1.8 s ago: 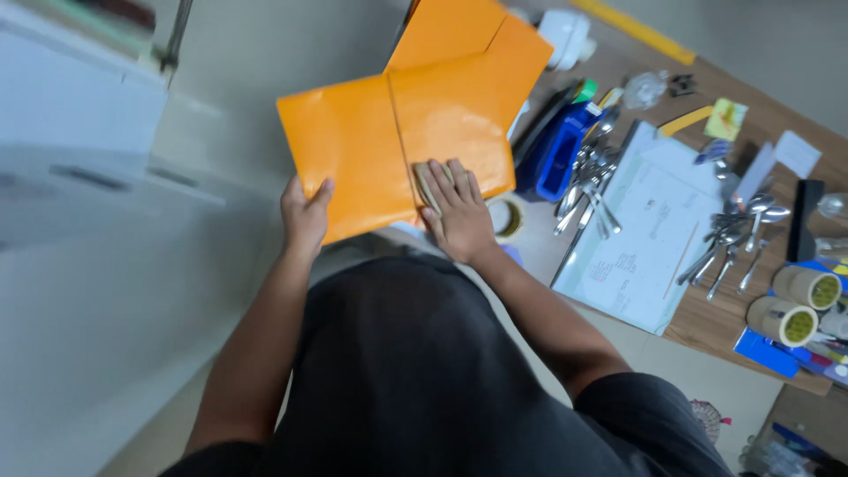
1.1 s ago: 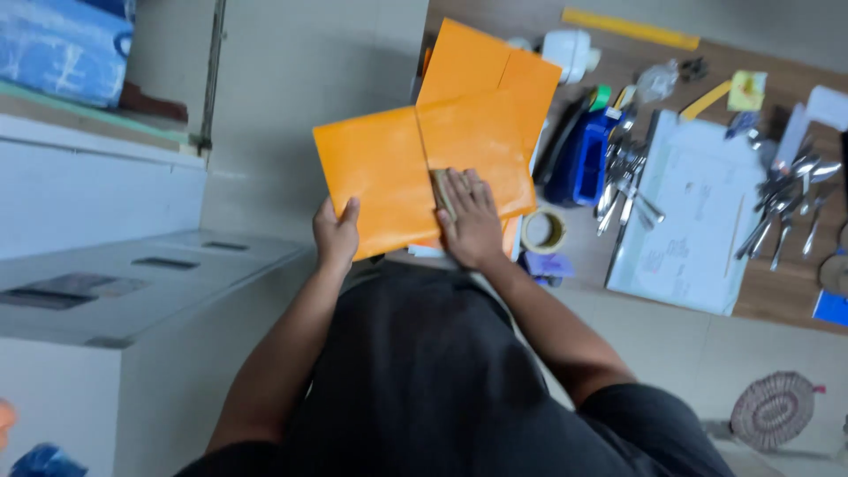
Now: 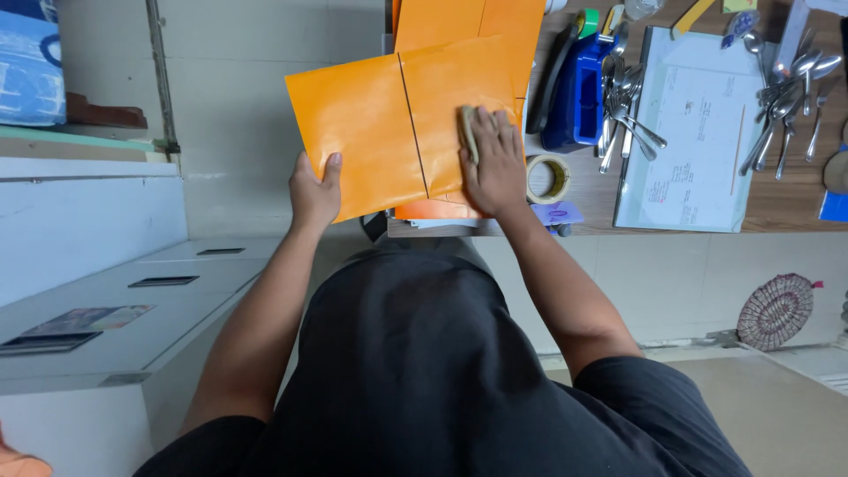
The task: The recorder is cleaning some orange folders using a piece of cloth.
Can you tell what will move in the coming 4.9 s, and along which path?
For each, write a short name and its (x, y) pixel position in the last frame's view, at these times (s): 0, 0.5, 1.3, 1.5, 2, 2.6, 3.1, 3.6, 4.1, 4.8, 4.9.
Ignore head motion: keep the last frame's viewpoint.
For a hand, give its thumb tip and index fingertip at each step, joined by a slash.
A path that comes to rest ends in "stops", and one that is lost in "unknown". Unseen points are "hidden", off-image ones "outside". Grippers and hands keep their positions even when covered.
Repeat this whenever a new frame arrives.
orange folder with elastic cord: (408, 127) (406, 129) (407, 131) (413, 129) (415, 130) (414, 82) (494, 145) (455, 153) (440, 146) (449, 148) (451, 151)
beige cleaning cloth: (473, 133) (447, 70) (438, 141) (478, 134) (504, 115) (500, 146) (579, 83) (497, 63) (458, 131) (449, 125) (463, 142)
left hand: (337, 155)/(327, 158) (333, 153)/(323, 154) (323, 147)/(320, 152) (329, 143)/(327, 143) (323, 157)/(335, 161) (444, 182)/(439, 171) (459, 165)/(449, 144) (429, 101)/(415, 90) (457, 161)/(422, 108) (459, 225)/(450, 156) (462, 226)/(452, 159)
right hand: (465, 150)/(473, 116) (436, 92)/(451, 48) (436, 166)/(439, 123) (466, 149)/(475, 106) (507, 131)/(501, 90) (488, 129)/(480, 136) (561, 91)/(552, 84) (492, 65)/(480, 36) (472, 170)/(466, 114) (471, 141)/(452, 103) (484, 164)/(461, 126)

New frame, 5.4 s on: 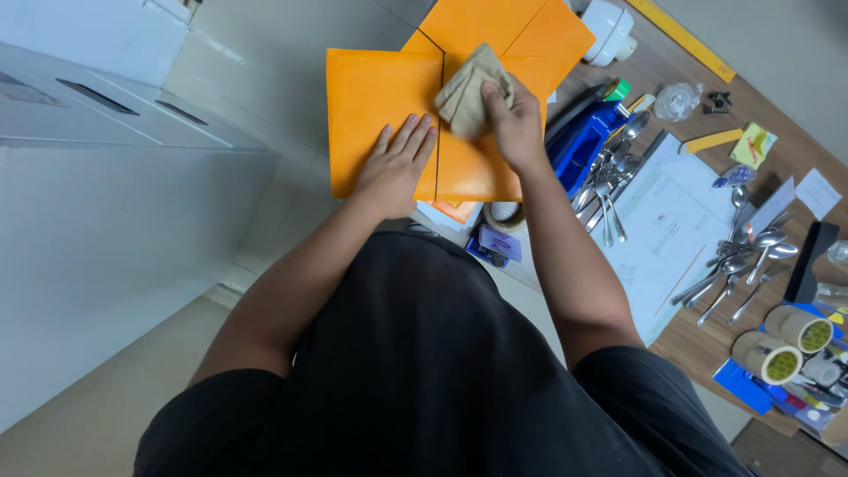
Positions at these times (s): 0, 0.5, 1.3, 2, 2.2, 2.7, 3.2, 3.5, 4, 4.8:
orange folder with elastic cord: (435, 126) (431, 121) (424, 112) (435, 123) (435, 122) (436, 114) (427, 113) (430, 109) (423, 109) (299, 95)
beige cleaning cloth: (470, 91) (473, 118) (492, 64) (491, 85) (446, 145) (475, 175) (483, 133) (499, 65) (507, 140) (426, 206)
left hand: (408, 193)/(431, 129) (401, 198)/(429, 127) (399, 191)/(426, 122) (407, 193)/(427, 124) (408, 200)/(428, 124) (408, 194)/(428, 126) (398, 197)/(422, 123) (394, 191)/(423, 124) (388, 181)/(419, 131) (294, 177)/(291, 153)
right hand: (480, 87)/(474, 87) (496, 98)/(495, 82) (478, 95)/(496, 59) (481, 113)/(508, 76) (449, 170)/(458, 130) (484, 198)/(473, 163) (480, 162)/(502, 125) (485, 84)/(523, 59) (498, 157)/(521, 136) (420, 170)/(402, 185)

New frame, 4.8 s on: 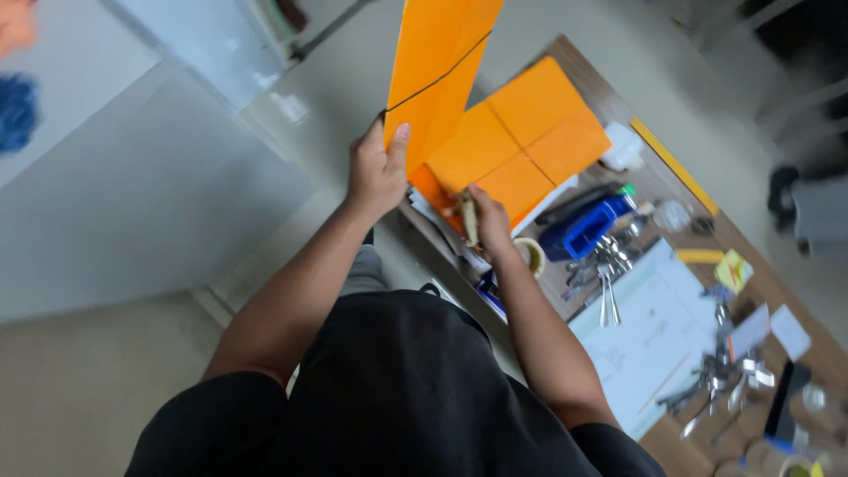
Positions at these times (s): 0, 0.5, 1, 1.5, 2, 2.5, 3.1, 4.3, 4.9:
orange folder with elastic cord: (435, 73) (271, 133) outside outside outside outside outside outside outside
beige cleaning cloth: (469, 219) (347, 235) (100, 218) outside hidden hidden outside outside outside
left hand: (406, 129)/(407, 115) (283, 251)/(279, 223) outside outside outside outside outside outside outside
right hand: (474, 186)/(453, 197) (341, 204)/(335, 207) (65, 185)/(71, 198) outside outside outside outside outside outside

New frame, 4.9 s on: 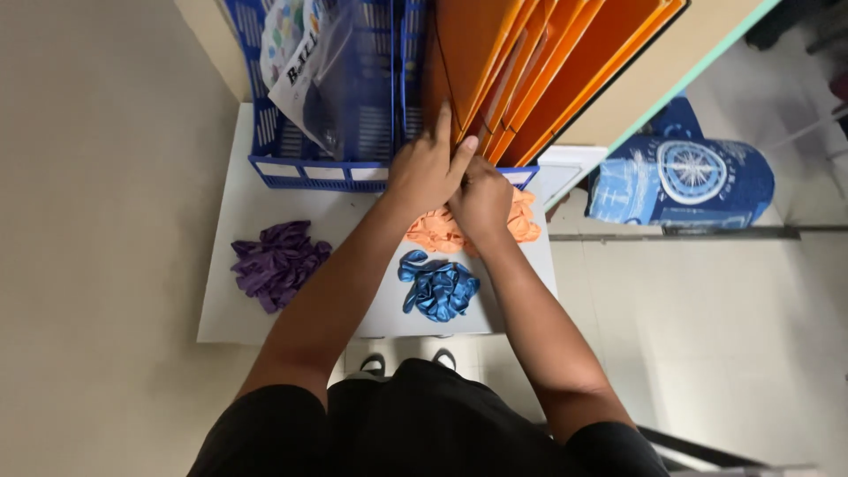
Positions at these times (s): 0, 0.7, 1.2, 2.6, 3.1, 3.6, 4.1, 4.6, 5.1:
orange folder with elastic cord: (466, 60) (485, 155) hidden hidden hidden hidden hidden hidden hidden
beige cleaning cloth: (475, 257) (499, 356) outside outside outside outside outside outside outside
left hand: (471, 140)/(442, 99) (545, 259)/(539, 200) outside outside outside outside outside outside outside
right hand: (447, 172)/(456, 174) (508, 334)/(508, 330) outside outside outside outside outside outside outside

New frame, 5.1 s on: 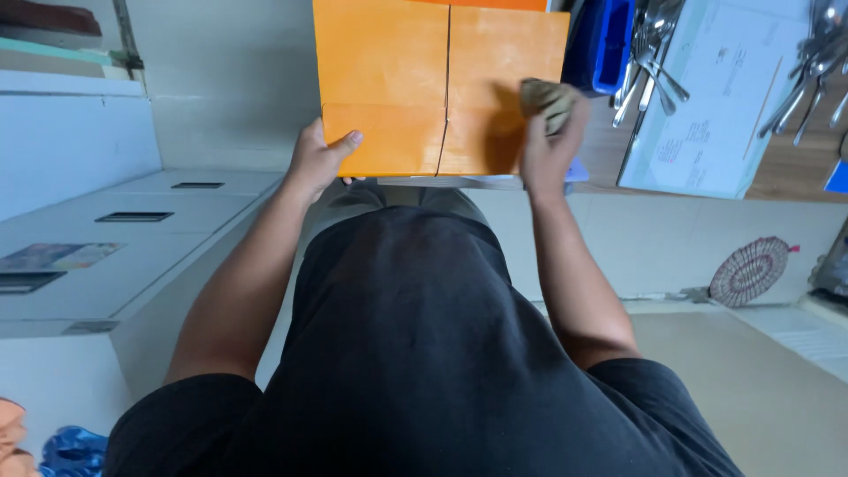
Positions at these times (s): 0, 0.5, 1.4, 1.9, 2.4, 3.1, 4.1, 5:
orange folder with elastic cord: (444, 90) (457, 75) (447, 98) (450, 97) (454, 93) (451, 91) (462, 92) (462, 92)
beige cleaning cloth: (547, 103) (495, 103) (484, 117) (501, 132) (542, 163) (608, 170) (642, 195) (651, 150)
purple ink pad: (575, 171) (575, 171) (575, 171) (575, 171) (575, 171) (575, 171) (619, 158) (607, 147)
small grey rubber stamp: (562, 192) (562, 192) (562, 192) (562, 192) (562, 192) (562, 192) (647, 174) (645, 131)
left hand: (359, 132)/(355, 122) (411, 150)/(397, 127) (440, 189)/(437, 156) (428, 181)/(435, 156) (439, 176)/(444, 157) (460, 185)/(457, 165) (608, 188)/(611, 160) (612, 171)/(603, 154)
right hand: (542, 115)/(552, 91) (497, 131)/(490, 91) (484, 149)/(476, 107) (509, 144)/(505, 119) (542, 144)/(552, 150) (620, 143)/(616, 147) (646, 177)/(656, 169) (649, 131)/(665, 129)

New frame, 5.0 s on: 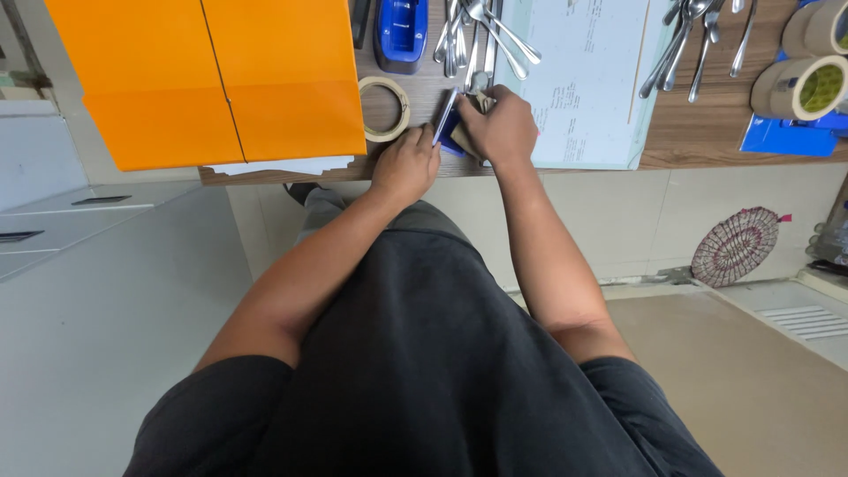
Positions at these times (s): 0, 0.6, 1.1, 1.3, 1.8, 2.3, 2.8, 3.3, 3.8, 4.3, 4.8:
beige cleaning cloth: (472, 122) (495, 151) (470, 163) (471, 166) (510, 161) (476, 169) (338, 95) (266, 100) (258, 113) (193, 11) (182, 4)
small grey rubber stamp: (480, 101) (485, 118) (470, 133) (472, 132) (521, 126) (473, 129) stops
left hand: (439, 150)/(431, 131) (437, 147)/(428, 127) (442, 159)/(434, 124) (444, 159)/(438, 121) (445, 175)/(440, 137) (416, 197)/(415, 170) (226, 150)/(213, 130) (186, 173)/(146, 75) (157, 142)/(162, 80) (164, 131)/(170, 79) (136, 128)/(156, 77)
right hand: (459, 100)/(488, 97) (483, 128)/(491, 117) (463, 143)/(475, 126) (462, 149)/(480, 128) (509, 141)/(532, 127) (462, 155)/(494, 121) (347, 115)/(344, 80) (270, 121)/(265, 65) (272, 142)/(255, 81) (208, 30)/outside (191, 44)/outside

